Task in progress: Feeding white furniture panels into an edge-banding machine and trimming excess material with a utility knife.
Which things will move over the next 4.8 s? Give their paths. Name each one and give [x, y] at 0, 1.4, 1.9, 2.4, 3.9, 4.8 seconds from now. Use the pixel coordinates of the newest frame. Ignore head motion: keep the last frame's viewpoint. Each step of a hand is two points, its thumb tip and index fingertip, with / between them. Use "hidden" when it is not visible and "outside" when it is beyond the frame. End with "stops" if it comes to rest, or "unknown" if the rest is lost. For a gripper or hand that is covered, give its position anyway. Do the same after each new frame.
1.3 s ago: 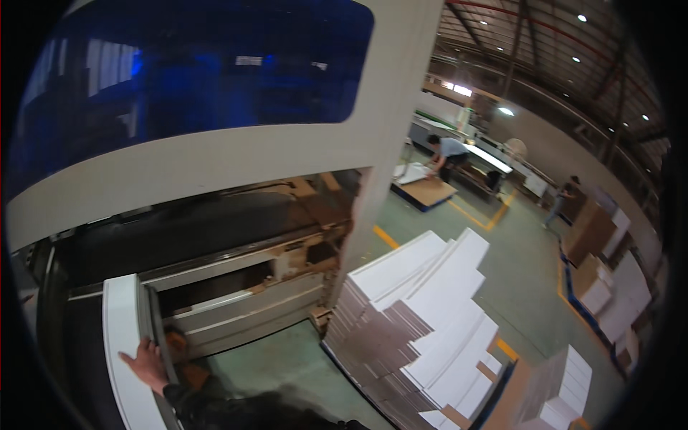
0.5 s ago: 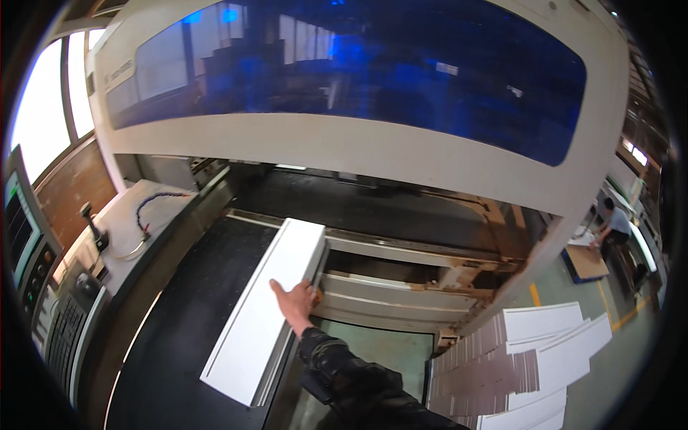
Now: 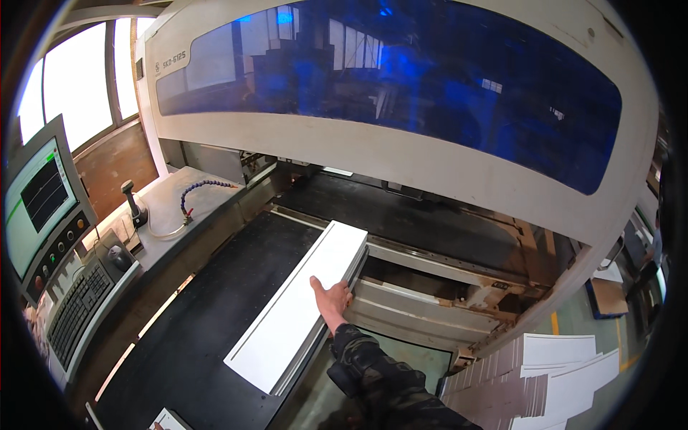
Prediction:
white grooved panel: [299, 301] [304, 312] [300, 304] [308, 312] [270, 234] [231, 244]
white grooved panel: hidden [197, 263] [224, 243] [177, 306] outside outside
left hand: outside/[158, 422] [176, 353]/[160, 328] [204, 293]/[186, 279] [158, 360]/[136, 337] [246, 309]/[230, 291] [270, 271]/[254, 260]
right hand: [311, 280]/[344, 284] [321, 282]/[329, 273] [318, 287]/[331, 277] [324, 279]/[330, 278] [291, 215]/[291, 217] [243, 238]/[249, 245]

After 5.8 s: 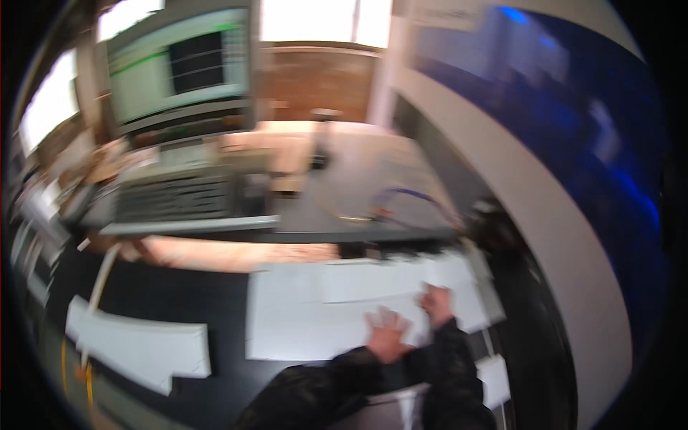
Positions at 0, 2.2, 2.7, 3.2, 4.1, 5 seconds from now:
white grooved panel: [387, 279] hidden hidden hidden [502, 288] [502, 288]
yellow utility knife: hidden hidden [67, 357] [61, 338] [121, 396] [89, 395]
left hand: [412, 347]/[408, 321] [58, 346]/[66, 344] [68, 349]/[69, 337] [100, 370]/[93, 351] [98, 365]/[91, 351] [97, 364]/[89, 350]
right hand: [422, 300]/[426, 295] [86, 360]/[91, 345] unknown

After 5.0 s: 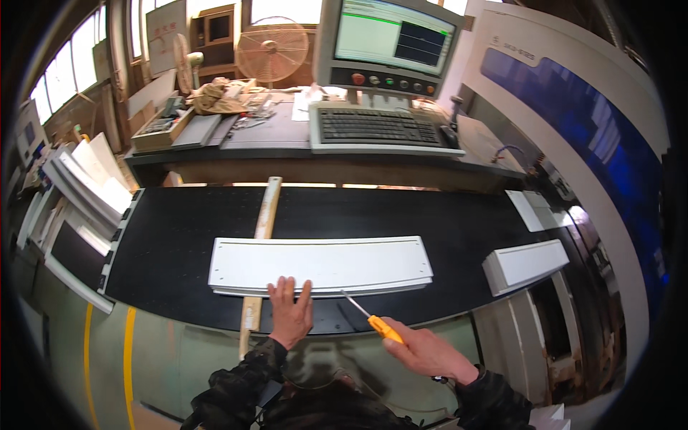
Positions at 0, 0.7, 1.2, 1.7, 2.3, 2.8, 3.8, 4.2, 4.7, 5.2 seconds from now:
yellow utility knife: [380, 325] [444, 334] [281, 337] [253, 340] stops
left hand: [309, 303]/[309, 283] [309, 301]/[310, 279] [261, 355]/[263, 352] [240, 384]/[246, 384] [332, 380]/[342, 379] [417, 312]/[418, 304] [420, 311]/[418, 305] [402, 320]/[408, 307] [400, 321]/[397, 304] [397, 324]/[398, 308]
right hand: [388, 342]/[390, 318] [451, 344]/[445, 348] [285, 352]/[273, 331] [282, 343]/[281, 324] [447, 378]/[447, 375] [486, 353]/[481, 351] [499, 353]/[492, 354] [475, 356]/[467, 357] [372, 413]/[368, 415] [371, 406]/[368, 408]

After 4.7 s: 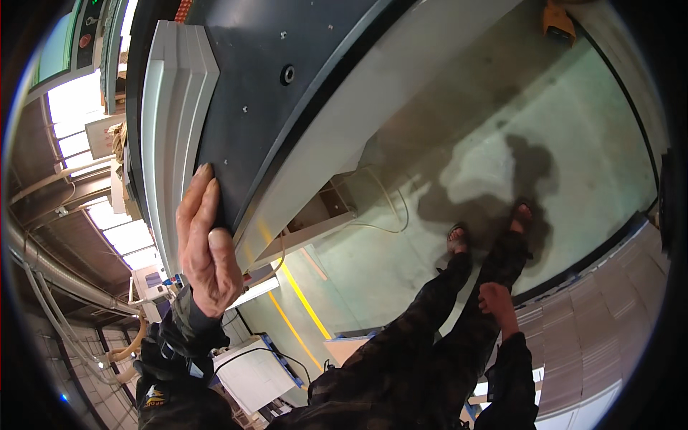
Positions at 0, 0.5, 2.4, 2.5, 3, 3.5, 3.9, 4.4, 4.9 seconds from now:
left hand: [219, 232]/[213, 178] [222, 244]/[218, 188] [182, 218]/[179, 176] [177, 194]/[185, 169] [191, 171]/[186, 172] [194, 179]/[185, 177] [123, 190]/[99, 185] [140, 198]/[124, 192] [137, 205]/[127, 205]
right hand: [485, 287]/[481, 289] [486, 270]/[484, 271] unknown

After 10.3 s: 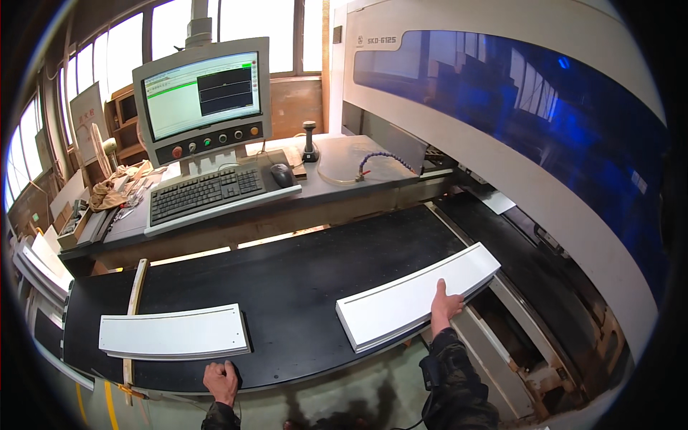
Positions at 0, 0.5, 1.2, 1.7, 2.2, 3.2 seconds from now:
right hand: [441, 283]/[460, 298] [441, 283]/[459, 298] [441, 283]/[458, 298] [444, 283]/[458, 296] [439, 282]/[458, 297] [443, 274]/[448, 289]

